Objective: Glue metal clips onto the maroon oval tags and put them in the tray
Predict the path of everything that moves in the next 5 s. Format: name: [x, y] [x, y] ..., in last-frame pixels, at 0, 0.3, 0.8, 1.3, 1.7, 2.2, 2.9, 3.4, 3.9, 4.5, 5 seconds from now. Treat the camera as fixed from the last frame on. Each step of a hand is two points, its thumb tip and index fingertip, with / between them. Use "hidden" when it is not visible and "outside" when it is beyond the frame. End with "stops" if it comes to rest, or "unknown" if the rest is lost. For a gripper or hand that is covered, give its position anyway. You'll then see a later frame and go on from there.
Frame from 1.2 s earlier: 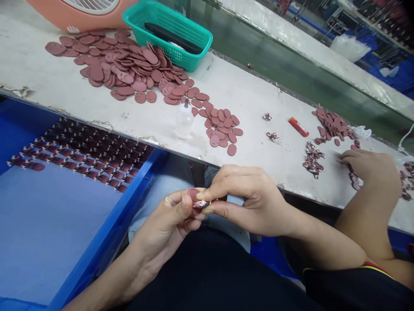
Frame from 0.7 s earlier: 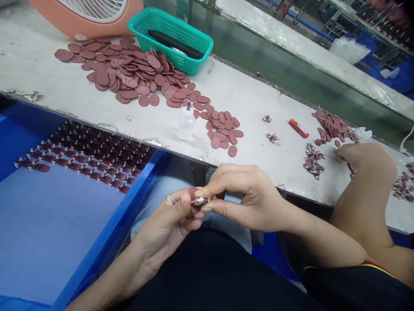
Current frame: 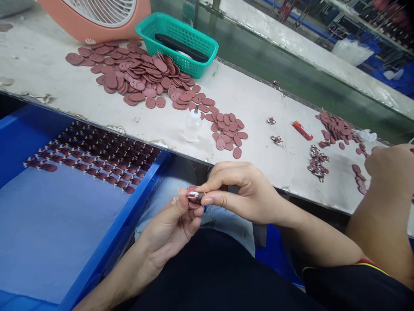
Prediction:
maroon oval tag with metal clip: [195, 197] [192, 197] [187, 194] [157, 171] [107, 175] [40, 173] [59, 169] stops
translucent glue bottle: [193, 125] [193, 125] [193, 125] [193, 125] [193, 125] [193, 125] [191, 129] [270, 184] [271, 178] [247, 189] [269, 200]
maroon oval tag: hidden hidden hidden hidden hidden hidden hidden hidden [230, 176] [194, 179] [199, 185]
left hand: [189, 194]/[192, 192] [188, 194]/[190, 191] [181, 191]/[186, 190] [152, 189]/[144, 186] [91, 177]/[96, 180] [45, 167]/[41, 174] [99, 117]/[89, 101] [211, 163]/[214, 142] [227, 172]/[226, 174] [195, 173]/[195, 167] [198, 184]/[201, 172]
right hand: [199, 203]/[198, 201] [197, 202]/[197, 201] [189, 199]/[190, 197] [157, 185]/[148, 175] [120, 208]/[102, 200] [179, 178]/[166, 175] [182, 139]/[194, 126] [247, 186]/[259, 169] [247, 184]/[253, 172] [240, 196]/[243, 177] [279, 210]/[260, 184]

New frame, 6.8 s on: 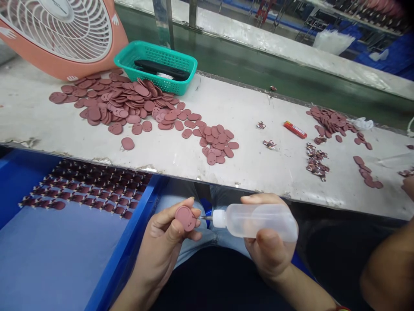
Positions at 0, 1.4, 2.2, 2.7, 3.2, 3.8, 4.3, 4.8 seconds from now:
translucent glue bottle: [256, 222] [174, 154] stops
maroon oval tag: [186, 219] hidden hidden [186, 228] [187, 234] [188, 231] [186, 235] [188, 239]
metal clip: hidden [208, 37] [233, 62] [203, 220] [195, 246] [188, 245] [186, 250] [179, 268]
right hand: [264, 229]/[247, 201] [207, 82]/[205, 81] [232, 61]/[230, 67] [203, 227]/[200, 214] [199, 241]/[195, 232] [198, 238]/[193, 235] [199, 244]/[191, 240] [207, 251]/[195, 248]

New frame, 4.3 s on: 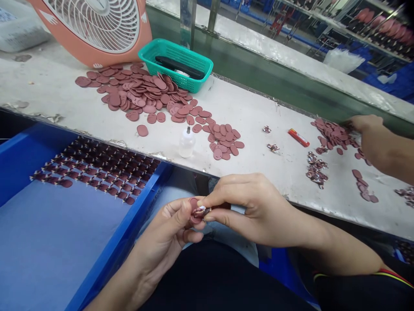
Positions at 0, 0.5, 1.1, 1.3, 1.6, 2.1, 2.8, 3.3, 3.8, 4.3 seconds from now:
maroon oval tag: [195, 210] [200, 212] [198, 209] [198, 208] [196, 207] [179, 204] [159, 180] [93, 194] [68, 191] [69, 190]
metal clip: [202, 210] [201, 220] [200, 216] [201, 216] [197, 214] [177, 204] [144, 193] [77, 191] [53, 193] [56, 189]
left hand: [197, 204]/[200, 208] [200, 204]/[208, 203] [200, 200]/[210, 203] [199, 199]/[210, 203] [197, 199]/[205, 201] [178, 197]/[185, 204] [157, 197]/[149, 198] [92, 188]/[93, 192] [69, 190]/[62, 191] [71, 190]/[64, 191]
right hand: [206, 217]/[199, 214] [213, 223]/[204, 218] [208, 221]/[202, 218] [209, 221]/[202, 217] [205, 219]/[199, 215] [188, 220]/[177, 198] [164, 196]/[157, 190] [126, 229]/[125, 221] [169, 209]/[165, 207] [178, 198]/[173, 196]

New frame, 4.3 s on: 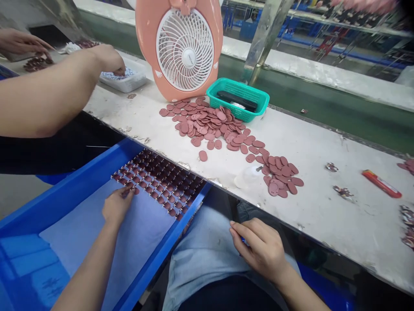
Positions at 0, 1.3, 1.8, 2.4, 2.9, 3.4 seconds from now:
translucent glue bottle: [248, 177] [264, 213] [310, 239] [339, 281] [333, 280] [333, 279]
maroon oval tag: [134, 190] [146, 192] stops
metal clip: [127, 188] [142, 190] stops
maroon oval tag: [203, 155] [238, 225] [233, 226] [252, 242] stops
left hand: [134, 191]/[129, 189] [241, 226]/[239, 215] [231, 225]/[228, 210] [251, 241]/[246, 224] stops
right hand: [233, 229]/[230, 226] [241, 227]/[242, 208] [300, 243]/[299, 221] [371, 307]/[311, 247] [355, 293]/[309, 248] [329, 299]/[296, 244]

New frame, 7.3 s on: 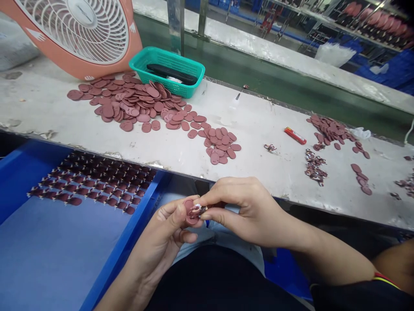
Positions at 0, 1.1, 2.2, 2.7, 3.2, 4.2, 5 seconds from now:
maroon oval tag: [191, 212] [199, 214] [192, 212] [186, 209] [186, 184] [87, 210] hidden
metal clip: [198, 209] [191, 222] [183, 222] [179, 216] [166, 199] [46, 213] hidden
left hand: [191, 203]/[198, 201] [193, 209]/[198, 206] [188, 210]/[191, 205] [179, 205]/[187, 204] [167, 204]/[168, 196] [77, 209]/[74, 210] [126, 180]/[108, 165]
right hand: [202, 214]/[193, 211] [202, 223]/[191, 226] [193, 221]/[185, 220] [193, 226]/[184, 199] [184, 202]/[180, 193] [180, 205]/[171, 201] [216, 123]/[239, 106]

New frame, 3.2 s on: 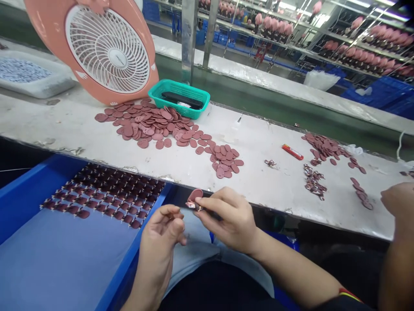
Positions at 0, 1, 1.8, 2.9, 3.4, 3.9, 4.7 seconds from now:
translucent glue bottle: [235, 129] [235, 129] [235, 129] [225, 214] [240, 218] [260, 236] [251, 231]
maroon oval tag: [195, 196] [92, 223] hidden [101, 213] stops
metal clip: [192, 205] [63, 222] hidden [95, 211] stops
maroon oval tag: hidden hidden hidden [206, 230] [181, 217] [191, 218] [192, 219]
left hand: [184, 212]/[181, 207] [87, 221]/[82, 223] [140, 191]/[129, 178] [210, 237]/[210, 224] [173, 218]/[180, 205] [188, 219]/[191, 206] [189, 220]/[192, 207]
right hand: [198, 211]/[195, 203] [190, 217]/[183, 212] [221, 140]/[241, 126] [209, 227]/[214, 209] [234, 226]/[231, 206] [258, 253]/[239, 216] [249, 241]/[237, 212]

